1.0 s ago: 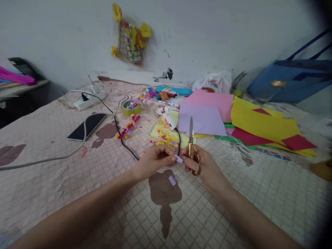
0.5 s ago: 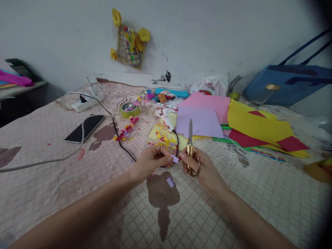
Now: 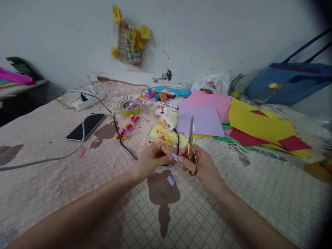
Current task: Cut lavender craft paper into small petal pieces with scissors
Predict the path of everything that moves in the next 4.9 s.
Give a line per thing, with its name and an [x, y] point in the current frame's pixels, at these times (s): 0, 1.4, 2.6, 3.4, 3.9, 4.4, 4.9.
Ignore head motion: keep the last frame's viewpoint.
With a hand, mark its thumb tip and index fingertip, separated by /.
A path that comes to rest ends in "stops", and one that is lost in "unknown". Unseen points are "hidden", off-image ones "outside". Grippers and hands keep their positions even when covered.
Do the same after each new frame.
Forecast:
left hand: [176, 158]/[171, 157] [178, 161]/[173, 162] [180, 164]/[176, 168] [179, 162]/[176, 166] [181, 165]/[175, 168] [180, 167]/[176, 170] [176, 158]/[173, 165]

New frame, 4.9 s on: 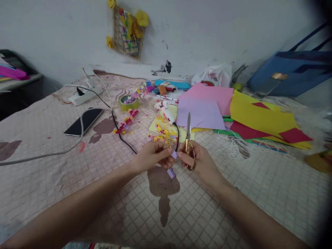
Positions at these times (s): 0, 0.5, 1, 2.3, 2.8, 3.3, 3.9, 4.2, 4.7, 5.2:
gold-handled scissors: [188, 140] [193, 137] [192, 138] [193, 137] [195, 136] [189, 141] [189, 141] [189, 141] [192, 139] [188, 141]
small lavender paper piece: [174, 155] [179, 148] [179, 149] [182, 149] [187, 142] hidden hidden hidden hidden hidden
small lavender paper piece: [171, 173] [174, 169] [171, 152] [173, 161] [173, 153] stops
left hand: [176, 151]/[172, 158] [174, 168]/[173, 169] [175, 153]/[171, 150] [174, 161]/[174, 156] [175, 154]/[171, 155] [177, 153]/[172, 159] [176, 151]/[172, 159] [179, 159]/[172, 164] [175, 150]/[172, 155] [176, 154]/[171, 158]
right hand: [178, 153]/[182, 151] [183, 148]/[187, 148] [182, 149]/[186, 149] [186, 149]/[189, 147] [186, 145]/[189, 145] [178, 154]/[183, 152] [178, 153]/[182, 152] [177, 154]/[181, 153] [180, 152]/[185, 150] [178, 153]/[181, 153]

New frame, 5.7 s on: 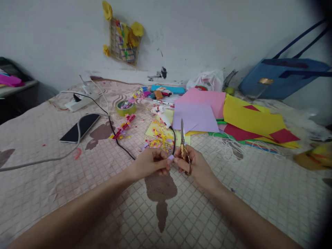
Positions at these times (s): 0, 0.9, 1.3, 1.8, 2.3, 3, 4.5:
left hand: [175, 163]/[170, 166] [173, 159]/[168, 163] [172, 159]/[167, 164] [172, 157]/[168, 162] [170, 151]/[165, 156] [173, 160]/[168, 164] [172, 153]/[167, 158]
right hand: [174, 159]/[177, 157] [173, 158]/[177, 158] [173, 156]/[177, 156] [174, 155]/[177, 155] [176, 153]/[179, 160] [175, 156]/[178, 156] [177, 153]/[180, 155]

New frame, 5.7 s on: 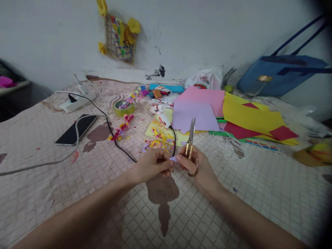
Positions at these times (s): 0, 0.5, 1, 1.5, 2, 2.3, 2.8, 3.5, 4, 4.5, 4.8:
left hand: [178, 163]/[172, 168] [175, 157]/[171, 164] [174, 157]/[169, 162] stops

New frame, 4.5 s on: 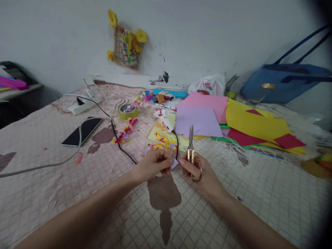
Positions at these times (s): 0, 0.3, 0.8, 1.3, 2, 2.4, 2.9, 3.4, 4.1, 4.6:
small lavender paper piece: [175, 163] [175, 163] [175, 163] [175, 164] [175, 166] [176, 165] [175, 162] [173, 156] [173, 157] [175, 161]
left hand: [177, 161]/[172, 166] [177, 162]/[172, 166] [177, 162]/[172, 166] [177, 162]/[172, 167] [178, 163]/[173, 168] [178, 165]/[173, 168] [177, 161]/[172, 165] [175, 155]/[171, 159] [174, 155]/[171, 158] [177, 162]/[172, 165]

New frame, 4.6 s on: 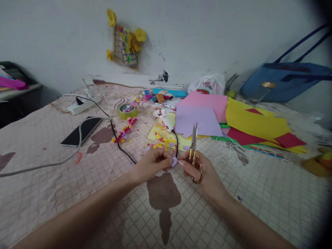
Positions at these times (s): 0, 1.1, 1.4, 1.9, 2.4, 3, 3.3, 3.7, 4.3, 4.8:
gold-handled scissors: [193, 150] [180, 164] [178, 165] [178, 166] [178, 166] [196, 151] [194, 152] [192, 152] [187, 156] [178, 164]
small lavender paper piece: [174, 161] [167, 148] [166, 146] [166, 147] [166, 146] [176, 162] [177, 164] [176, 169] [170, 153] [166, 146]
left hand: [176, 161]/[172, 165] [168, 147]/[165, 151] [166, 145]/[164, 149] [167, 146]/[164, 149] [167, 146]/[164, 149] [178, 162]/[174, 166] [179, 165]/[175, 169] [177, 168]/[174, 171] [172, 152]/[168, 156] [167, 145]/[165, 149]
right hand: [180, 161]/[184, 161] [177, 167]/[181, 181] [175, 169]/[182, 183] [174, 170]/[181, 182] [175, 169]/[176, 180] [179, 161]/[182, 158] [180, 162]/[181, 158] [179, 163]/[180, 159] [181, 161]/[180, 171] [175, 167]/[177, 182]

